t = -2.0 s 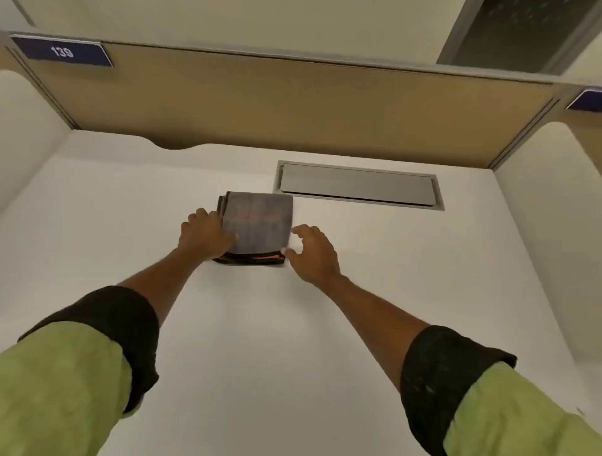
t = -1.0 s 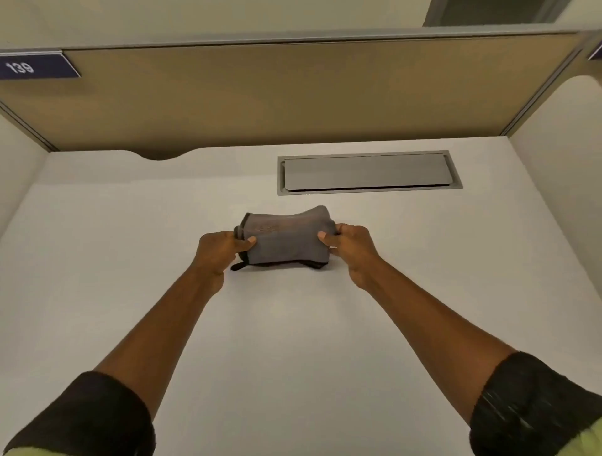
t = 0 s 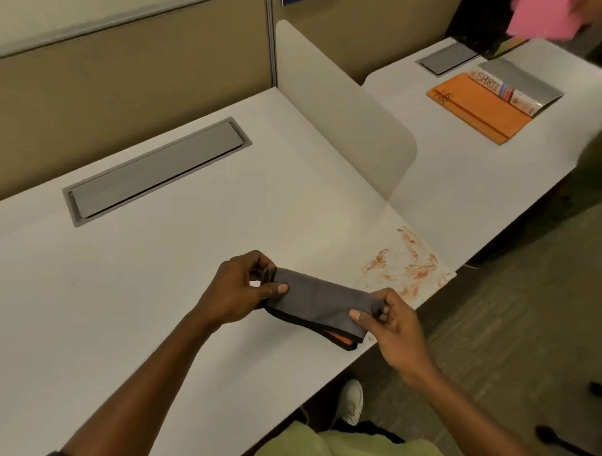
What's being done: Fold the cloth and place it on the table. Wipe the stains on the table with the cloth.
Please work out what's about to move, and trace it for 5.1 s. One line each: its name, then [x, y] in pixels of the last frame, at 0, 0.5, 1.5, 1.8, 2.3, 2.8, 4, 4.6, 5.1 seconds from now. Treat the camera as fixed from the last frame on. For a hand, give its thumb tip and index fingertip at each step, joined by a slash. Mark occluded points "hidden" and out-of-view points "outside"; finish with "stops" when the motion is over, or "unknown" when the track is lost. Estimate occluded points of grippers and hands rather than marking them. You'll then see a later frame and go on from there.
gray cloth with black trim: [320, 305] [340, 308] [338, 288] [339, 307] [324, 317] [331, 307] [361, 310] [344, 320] [366, 296]
left hand: [286, 285]/[273, 275] [283, 295]/[297, 284] [299, 340]/[268, 316] [299, 340]/[268, 317] [294, 340]/[269, 317] [288, 342]/[268, 318] [291, 341]/[269, 316] [292, 340]/[268, 316] [301, 337]/[275, 313]
right hand: [351, 310]/[366, 307] [370, 344]/[361, 327] [332, 308]/[325, 275] [334, 324]/[326, 292] [327, 341]/[313, 305] [329, 335]/[319, 296] [356, 343]/[350, 296] [341, 357]/[333, 306] [356, 330]/[357, 282]

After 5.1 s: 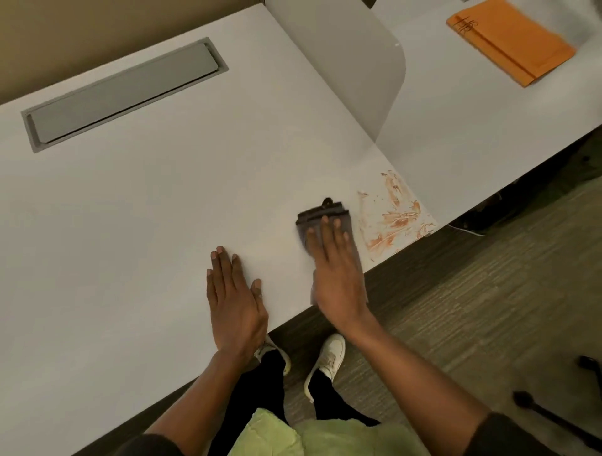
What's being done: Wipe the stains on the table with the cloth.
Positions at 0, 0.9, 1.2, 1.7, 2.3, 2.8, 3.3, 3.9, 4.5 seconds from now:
gray cloth with black trim: [329, 243] [369, 192] [356, 232] [369, 203] [378, 185] [383, 182] [367, 235] [367, 238] [357, 244]
left hand: [255, 280]/[231, 254] [307, 260]/[281, 233] [307, 260]/[281, 233] [309, 260]/[281, 232] [306, 260]/[281, 233] [300, 259]/[281, 234] stops
right hand: [318, 277]/[319, 226] [359, 208]/[360, 171] [342, 263]/[345, 213] [351, 221]/[361, 177] [362, 196]/[375, 158] [359, 201]/[383, 158] [343, 270]/[359, 217] [350, 271]/[359, 219] [350, 270]/[348, 226]

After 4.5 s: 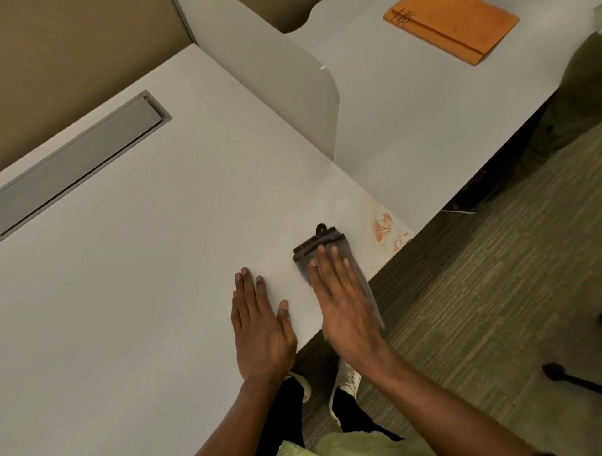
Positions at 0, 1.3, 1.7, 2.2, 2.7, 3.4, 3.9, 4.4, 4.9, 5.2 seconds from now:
gray cloth with black trim: [333, 273] [346, 257] [359, 217] [373, 205] [388, 213] [396, 217] [388, 236] [359, 267] [385, 233] [382, 224]
right hand: [332, 302]/[319, 256] [346, 285]/[331, 238] [345, 242]/[347, 194] [361, 217]/[366, 176] [376, 226]/[383, 182] [388, 224]/[391, 186] [379, 259]/[379, 216] [352, 301]/[340, 253] [380, 260]/[370, 217] [380, 253]/[367, 211]

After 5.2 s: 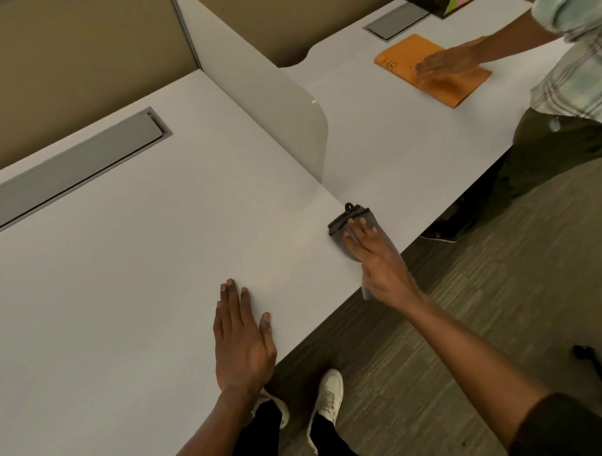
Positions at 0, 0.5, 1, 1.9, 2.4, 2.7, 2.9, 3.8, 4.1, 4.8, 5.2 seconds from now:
gray cloth with black trim: [363, 244] [346, 283] [326, 274] [341, 277] [308, 276] [355, 248] [361, 232] [326, 322] [325, 327] [339, 318] [372, 283]
left hand: [261, 311]/[239, 287] [262, 313]/[240, 289] [262, 312]/[240, 289] [263, 312]/[241, 289] [264, 313]/[240, 289] [264, 313]/[241, 289] [264, 312]/[240, 288] [270, 307]/[239, 276] [300, 285]/[282, 255] [317, 272]/[309, 252] [316, 272]/[308, 251]
right hand: [361, 271]/[350, 231] [359, 304]/[328, 272] [331, 300]/[304, 263] [344, 302]/[318, 266] [310, 296]/[284, 262] [352, 266]/[335, 230] [353, 243]/[345, 209] [318, 347]/[339, 310] [320, 339]/[347, 314] [335, 328]/[361, 306] [372, 292]/[392, 271]

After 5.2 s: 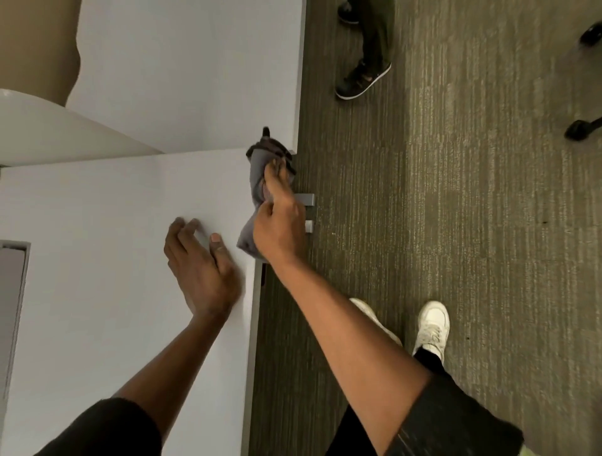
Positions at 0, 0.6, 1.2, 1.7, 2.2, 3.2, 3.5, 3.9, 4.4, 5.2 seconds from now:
gray cloth with black trim: [263, 196] [262, 211] [259, 239] [258, 248] [262, 171] [261, 195] [269, 161] [321, 152] [309, 137] [284, 149]
left hand: [212, 238]/[194, 226] [214, 238]/[196, 228] [215, 237]/[197, 226] [214, 236]/[196, 225] [214, 236]/[197, 224] [213, 234]/[197, 223] [210, 234]/[197, 224] [208, 226]/[196, 225] [211, 181]/[189, 209] [214, 185]/[191, 213]
right hand: [269, 204]/[271, 166] [269, 213]/[273, 173] [268, 239]/[274, 198] [267, 248]/[270, 208] [269, 178]/[270, 134] [264, 234]/[237, 182] [289, 179]/[257, 136] [330, 148]/[307, 129] [313, 127]/[279, 117] [288, 147]/[250, 138]

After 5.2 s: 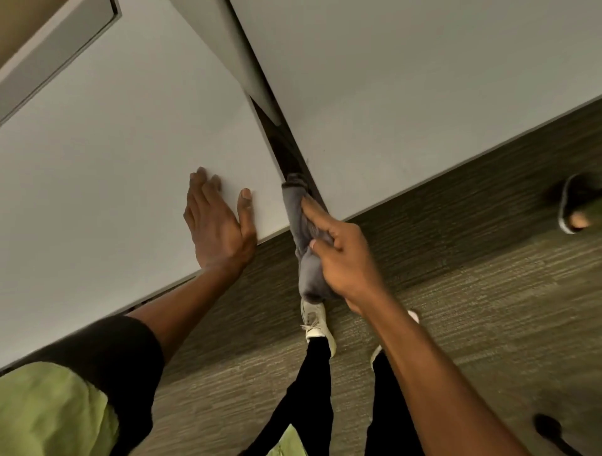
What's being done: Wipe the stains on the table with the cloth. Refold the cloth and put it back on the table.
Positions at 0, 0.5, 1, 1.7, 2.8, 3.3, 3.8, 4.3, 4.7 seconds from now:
gray cloth with black trim: [308, 239] [281, 163] [283, 167] [285, 175] [299, 205] [242, 242] [134, 293] [47, 357] [6, 284]
left hand: [241, 189]/[212, 178] [242, 190]/[212, 176] [243, 191]/[214, 175] [243, 191]/[215, 176] [233, 189]/[211, 175] [150, 297]/[133, 267] [97, 325]/[97, 295] outside/[18, 298] outside
right hand: [313, 241]/[302, 198] [290, 163]/[274, 134] [292, 164]/[273, 137] [293, 169]/[275, 149] [306, 211]/[294, 162] [249, 271]/[217, 225] [154, 322]/[99, 290] [67, 343]/[22, 312] [47, 258]/[20, 233]

